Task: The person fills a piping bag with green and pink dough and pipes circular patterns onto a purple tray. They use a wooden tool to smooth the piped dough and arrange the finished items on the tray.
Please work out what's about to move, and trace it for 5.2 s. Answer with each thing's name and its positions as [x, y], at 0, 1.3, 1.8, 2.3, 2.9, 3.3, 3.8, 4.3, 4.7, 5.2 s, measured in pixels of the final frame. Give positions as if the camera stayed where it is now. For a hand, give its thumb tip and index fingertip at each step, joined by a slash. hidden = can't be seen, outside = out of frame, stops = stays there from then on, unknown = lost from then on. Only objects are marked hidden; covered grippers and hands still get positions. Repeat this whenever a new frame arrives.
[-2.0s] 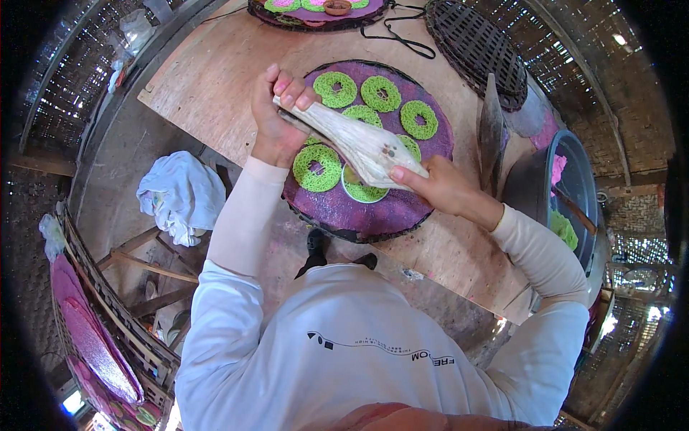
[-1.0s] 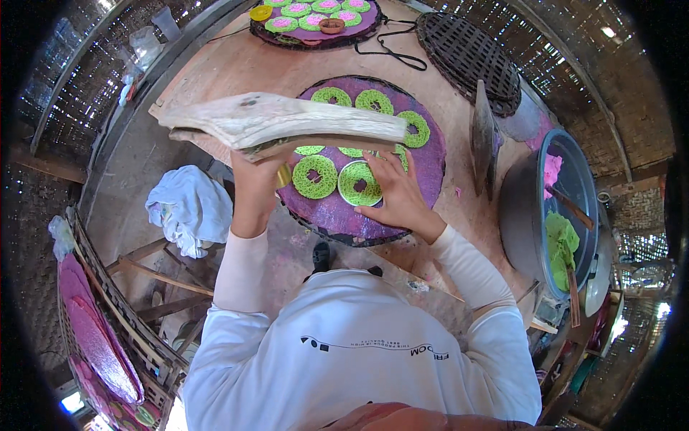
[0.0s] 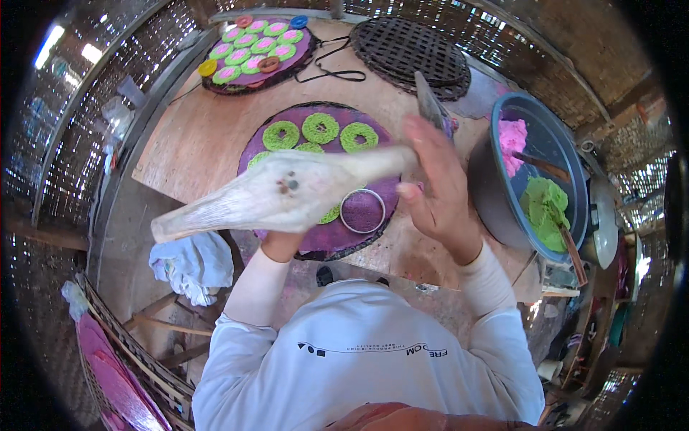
pale wooden press plunger with white piston: [282, 192] [502, 131] [435, 71] [417, 79] [436, 94] [495, 103] [483, 82] [513, 104] [477, 75] [465, 72]
wooden press base with brass barrel: [253, 226] [429, 198] [392, 147] [396, 131] [406, 142] [493, 152] [491, 138] [514, 164] [482, 117] [475, 102]
wooden spatula with green dough: [568, 244] [568, 244] [591, 227] [573, 179] [582, 223] [595, 220] [535, 206] [578, 237] [563, 199] [507, 216]
left hand: [315, 191]/[307, 168] [442, 151]/[437, 119] [426, 111]/[380, 75] [411, 97]/[369, 80] [429, 127]/[411, 89] [499, 169]/[504, 129] [499, 143]/[503, 109] [523, 162]/[519, 125] [505, 133]/[492, 96] [486, 110]/[476, 81]
right hand: [405, 172]/[413, 138] [538, 197]/[535, 194] [578, 215]/[578, 216] [553, 183]/[554, 185] [557, 233]/[557, 232] [601, 226]/[598, 215] [540, 233]/[546, 212] [552, 225]/[557, 199] [563, 231]/[570, 214] [531, 247]/[533, 232]

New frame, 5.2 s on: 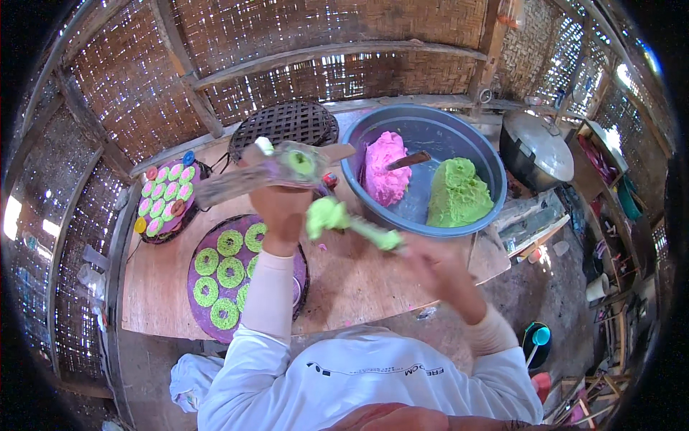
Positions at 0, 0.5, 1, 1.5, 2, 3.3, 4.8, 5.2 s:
pale wooden press plunger with white piston: [269, 153] [296, 230] [355, 224] [262, 252] [268, 266] [306, 240] [217, 303] [207, 307]
wooden press base with brass barrel: [291, 169] [202, 213] [241, 248] [260, 287] [261, 296] [293, 257] [226, 323] [210, 321]
wooden spatula with green dough: [377, 235] [495, 202] stops
left hand: [305, 167]/[281, 153] [219, 231]/[211, 196] [266, 249]/[251, 232] [300, 311]/[283, 279] [270, 303]/[253, 294] [194, 295]/[185, 282] [168, 300]/[174, 303] [153, 302]/[160, 311]
right hand: [417, 246]/[413, 231] [404, 205]/[389, 206] [383, 214]/[344, 208] [298, 314]/[276, 219] [313, 310]/[295, 315] [339, 302]/[324, 288] [255, 296]/[287, 295] [247, 306]/[277, 296]

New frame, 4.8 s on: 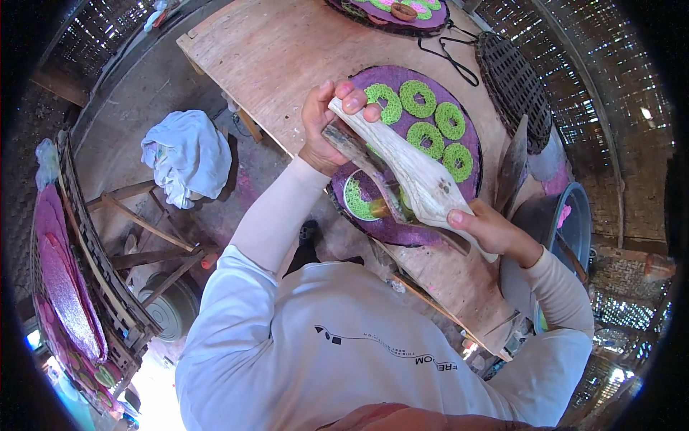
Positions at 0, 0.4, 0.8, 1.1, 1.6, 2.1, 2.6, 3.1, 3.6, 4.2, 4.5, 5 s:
pale wooden press plunger with white piston: [418, 178] [398, 166] [403, 181] [455, 157] [278, 108] [236, 131] [246, 117] [257, 33] [290, 25] [294, 29] stops
wooden press base with brass barrel: [388, 199] [370, 176] [376, 196] [422, 171] [281, 157] [239, 173] [255, 158] [257, 64] [283, 48] stops
dark wooden press plunger with white piston: [515, 159] [515, 159] [515, 159] [515, 159] [515, 159] [515, 159] [515, 159] [513, 166] [514, 156] [429, 183] [400, 176] [398, 167]
dark wooden press base with red barrel: [520, 181] [520, 181] [520, 181] [520, 181] [520, 181] [520, 181] [520, 181] [521, 181] [520, 177] [397, 185] [381, 193] [378, 183]
white ring mold: [366, 196] [366, 196] [366, 196] [366, 196] [366, 194] [380, 196] [431, 234] [463, 265] stops
left hand: [326, 80]/[337, 96] [303, 60]/[307, 82] [308, 79]/[316, 102] [386, 157]/[410, 98] [309, 158]/[287, 126] [260, 177]/[249, 158] [279, 158]/[269, 144] [268, 67]/[266, 69] [287, 61]/[278, 57] [346, 36]/[388, 66] [331, 67]/[334, 99] [330, 66]/[331, 98]
right hand: [448, 214]/[442, 227] [425, 209]/[436, 219] [431, 216]/[445, 233] [477, 214]/[462, 221] [371, 227]/[373, 177] [388, 219]/[384, 145] [436, 263]/[432, 203] [488, 212]/[516, 197] [500, 177]/[518, 181] [454, 200]/[420, 216] [430, 189]/[420, 235] [429, 186]/[430, 217]

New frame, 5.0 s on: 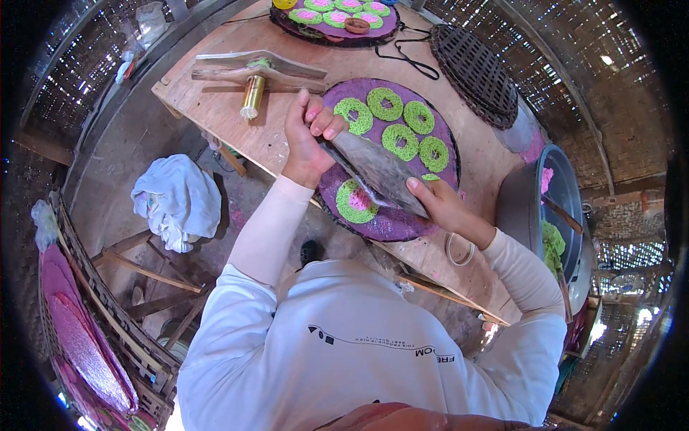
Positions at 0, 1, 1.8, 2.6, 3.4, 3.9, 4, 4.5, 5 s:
dark wooden press plunger with white piston: [379, 170] [411, 158] [472, 177] [583, 161] [552, 128] [547, 125] [548, 126] [550, 115] [549, 105]
dark wooden press base with red barrel: [364, 189] [398, 175] [444, 175] [550, 188] [547, 167] [541, 159] [543, 158] [548, 158] [551, 146]
wooden spatula with pink dough: [562, 214] [562, 214] [562, 214] [562, 214] [578, 226] [545, 205] [539, 212] [593, 235] [587, 225]
left hand: [301, 91]/[307, 120] [358, 80]/[359, 104] [449, 174]/[465, 155] [558, 209]/[567, 183] [556, 159]/[557, 143] [551, 155]/[554, 141] [553, 159]/[556, 141] [555, 151]/[555, 141] [557, 152]/[557, 139]
right hand: [411, 181]/[419, 210] [435, 169]/[441, 193] [531, 96]/[519, 89] [614, 196]/[609, 188] [558, 203]/[556, 205] [524, 194]/[524, 194] [519, 201]/[519, 202] [595, 245]/[592, 245] [580, 231]/[584, 221]

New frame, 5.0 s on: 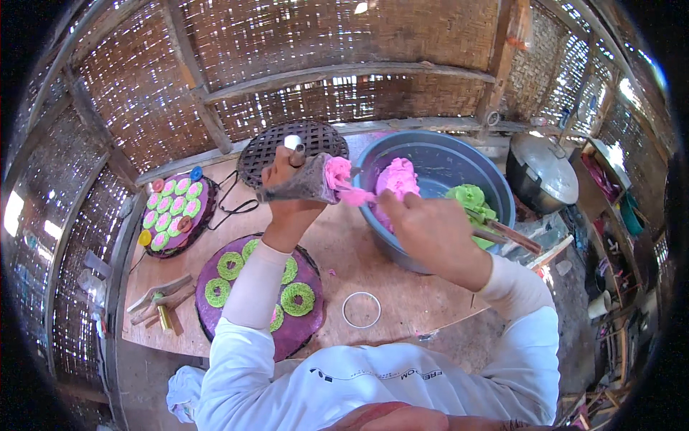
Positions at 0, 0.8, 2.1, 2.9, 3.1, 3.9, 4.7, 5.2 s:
dark wooden press plunger with white piston: [294, 151] [260, 155] [262, 282] [197, 285] [208, 277] [224, 291] [198, 272] [202, 269]
dark wooden press base with red barrel: [321, 180] [275, 176] [188, 236] [218, 313] [217, 301] [223, 311] [199, 290] [206, 287]
wooden spatula with pink dough: [393, 205] [359, 197] [441, 218] stops
left hand: [328, 177]/[315, 171] [242, 173]/[268, 155] [193, 241]/[197, 224] [237, 326]/[227, 298] [230, 307]/[225, 291] [167, 278]/[176, 283] [145, 262]/[153, 268] [155, 266]/[163, 272]
right hand: [398, 214]/[393, 202] [377, 219]/[377, 213] [288, 242]/[224, 281] [208, 320]/[198, 265] [218, 307]/[219, 281] [251, 289]/[276, 307] [220, 264]/[248, 284] [218, 262]/[247, 278]

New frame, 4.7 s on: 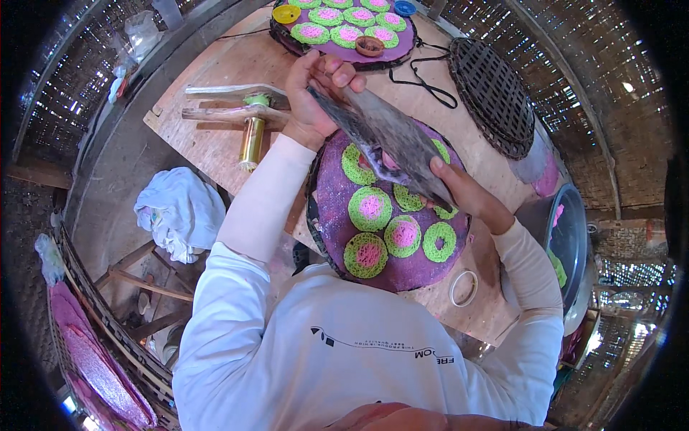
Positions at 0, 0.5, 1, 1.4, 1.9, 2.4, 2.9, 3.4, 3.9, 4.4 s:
dark wooden press plunger with white piston: [396, 138] [390, 131] [437, 119] [428, 123] [452, 137] [442, 171] [490, 177] [476, 187] [472, 145] [458, 142]
dark wooden press base with red barrel: [374, 157] [373, 153] [417, 136] [414, 140] [432, 152] [425, 190] [469, 191] [459, 199] [457, 158] [444, 156]
left hand: [311, 50]/[323, 70] [308, 63]/[316, 81] [365, 37]/[376, 52] [372, 42]/[377, 56] [401, 42]/[405, 64] [398, 86]/[399, 105] [461, 84]/[463, 106] [452, 104]/[452, 121] [447, 61]/[443, 81] [418, 66]/[416, 82]
right hand: [433, 157]/[420, 193] [421, 146]/[421, 182] [466, 129]/[447, 167] [456, 135]/[450, 175] [479, 157]/[461, 192] [465, 190]/[457, 225] [503, 199]/[481, 227] [492, 206]/[479, 241] [491, 170]/[477, 201] [480, 158]/[478, 198]

